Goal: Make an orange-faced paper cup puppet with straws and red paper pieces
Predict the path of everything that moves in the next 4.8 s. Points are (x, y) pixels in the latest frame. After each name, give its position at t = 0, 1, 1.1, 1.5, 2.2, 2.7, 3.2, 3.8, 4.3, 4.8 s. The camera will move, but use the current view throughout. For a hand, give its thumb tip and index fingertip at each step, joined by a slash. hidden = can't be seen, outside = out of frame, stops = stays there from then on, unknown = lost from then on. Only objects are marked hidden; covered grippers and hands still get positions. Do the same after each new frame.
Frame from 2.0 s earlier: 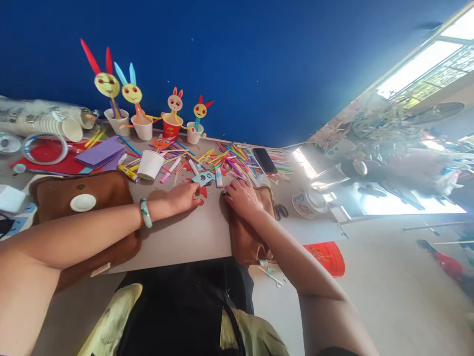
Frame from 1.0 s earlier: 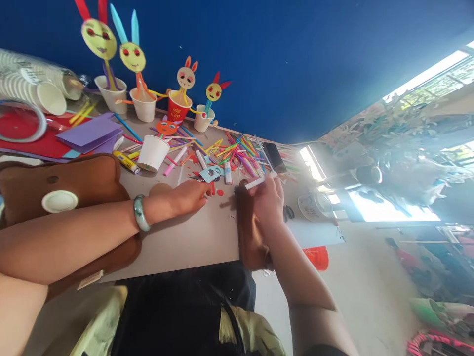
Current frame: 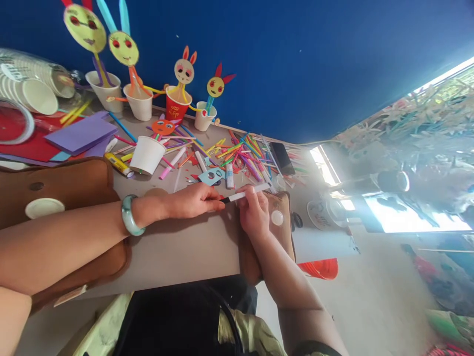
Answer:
white marker pen: (248, 192) (233, 206) (230, 207) (226, 208) (228, 207) (236, 207) (221, 210) (231, 207) (222, 210) (246, 203)
black marker cap: (224, 201) hidden hidden hidden (191, 184) stops
left hand: (225, 207)/(212, 212) (205, 196)/(207, 195) (202, 200)/(204, 202) (193, 189)/(203, 186) (194, 213)/(206, 210) (190, 217)/(208, 205) (193, 216)/(204, 211) (191, 218)/(205, 208) (191, 216)/(203, 212) (191, 217)/(208, 204)
right hand: (251, 184)/(238, 194) (228, 203)/(222, 201) (229, 205)/(222, 202) (227, 210)/(218, 206) (225, 213)/(216, 207) (228, 206)/(221, 202) (218, 210)/(210, 208) (223, 207)/(215, 199) (219, 210)/(207, 202) (240, 201)/(231, 190)

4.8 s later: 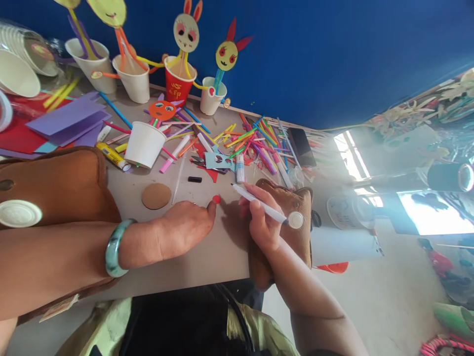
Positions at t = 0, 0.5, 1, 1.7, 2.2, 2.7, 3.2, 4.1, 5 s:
white marker pen: (260, 204) (244, 208) stops
right hand: (252, 201)/(242, 187) (228, 203)/(231, 200) (225, 203)/(227, 200) stops

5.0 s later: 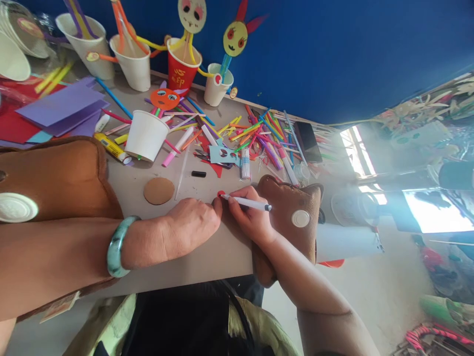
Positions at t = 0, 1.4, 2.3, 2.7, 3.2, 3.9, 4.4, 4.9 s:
right hand: (229, 197)/(231, 199) (231, 196)/(233, 198) (231, 196)/(234, 200) (233, 196)/(236, 199) (234, 196)/(236, 199) (233, 196)/(236, 200) (233, 196)/(236, 201) (237, 195)/(241, 199)

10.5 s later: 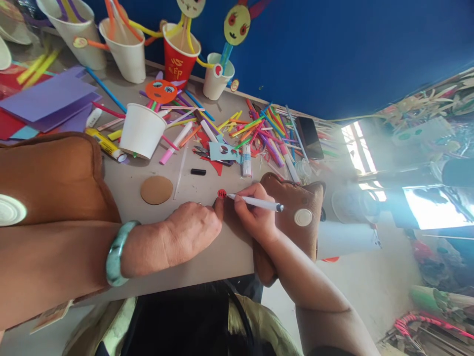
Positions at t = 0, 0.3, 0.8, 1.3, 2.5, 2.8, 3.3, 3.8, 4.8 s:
white marker pen: (256, 202) (254, 202) (253, 202) (253, 202) (268, 205) (267, 204) (266, 202) (263, 200) (254, 200)
small red paper circle: (221, 193) (221, 193) (221, 193) (221, 193) (215, 181) stops
small red paper circle: hidden hidden hidden hidden hidden hidden hidden (220, 198) (231, 193)
left hand: (202, 220)/(217, 206) (203, 218)/(218, 203) (203, 216)/(220, 200) (204, 220)/(219, 202) (193, 205)/(215, 185) (194, 200)/(212, 181) (200, 205)/(217, 188) (230, 184)/(235, 197) (217, 204)/(217, 206)
right hand: (236, 196)/(239, 200) (235, 195)/(238, 200) (234, 195)/(237, 200) (234, 196)/(237, 201) (248, 195)/(251, 194) (247, 194)/(250, 195) (247, 192)/(249, 193) (239, 195)/(244, 185) (237, 193)/(239, 196)

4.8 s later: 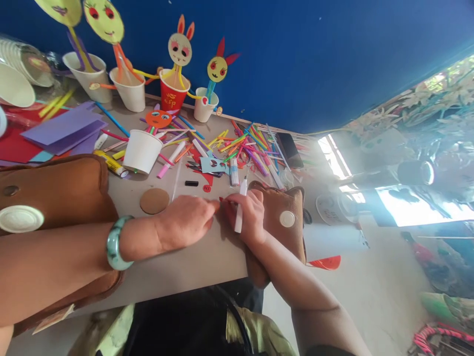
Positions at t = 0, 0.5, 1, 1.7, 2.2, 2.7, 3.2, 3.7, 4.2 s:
white marker pen: (241, 205) (229, 210) (230, 210) (227, 216) (227, 216) (228, 216) (229, 216) (235, 209) (231, 209)
black marker cap: (191, 183) (191, 183) (191, 183) (191, 183) (178, 178) stops
small red paper circle: (207, 188) (207, 188) (207, 188) (197, 179) (187, 171) stops
small red paper circle: (221, 200) (216, 201) (216, 201) (213, 205) stops
left hand: (209, 210)/(210, 212) (198, 199)/(197, 204) (191, 205)/(204, 195) (185, 203)/(200, 186) (179, 200)/(192, 185) unknown
right hand: (226, 200)/(228, 202) (220, 205)/(219, 208) (219, 205)/(219, 208) (216, 210)/(216, 211) (217, 209)/(216, 212) (217, 209)/(216, 211) (217, 212)/(215, 212) (221, 205)/(223, 206) (217, 206)/(220, 206)

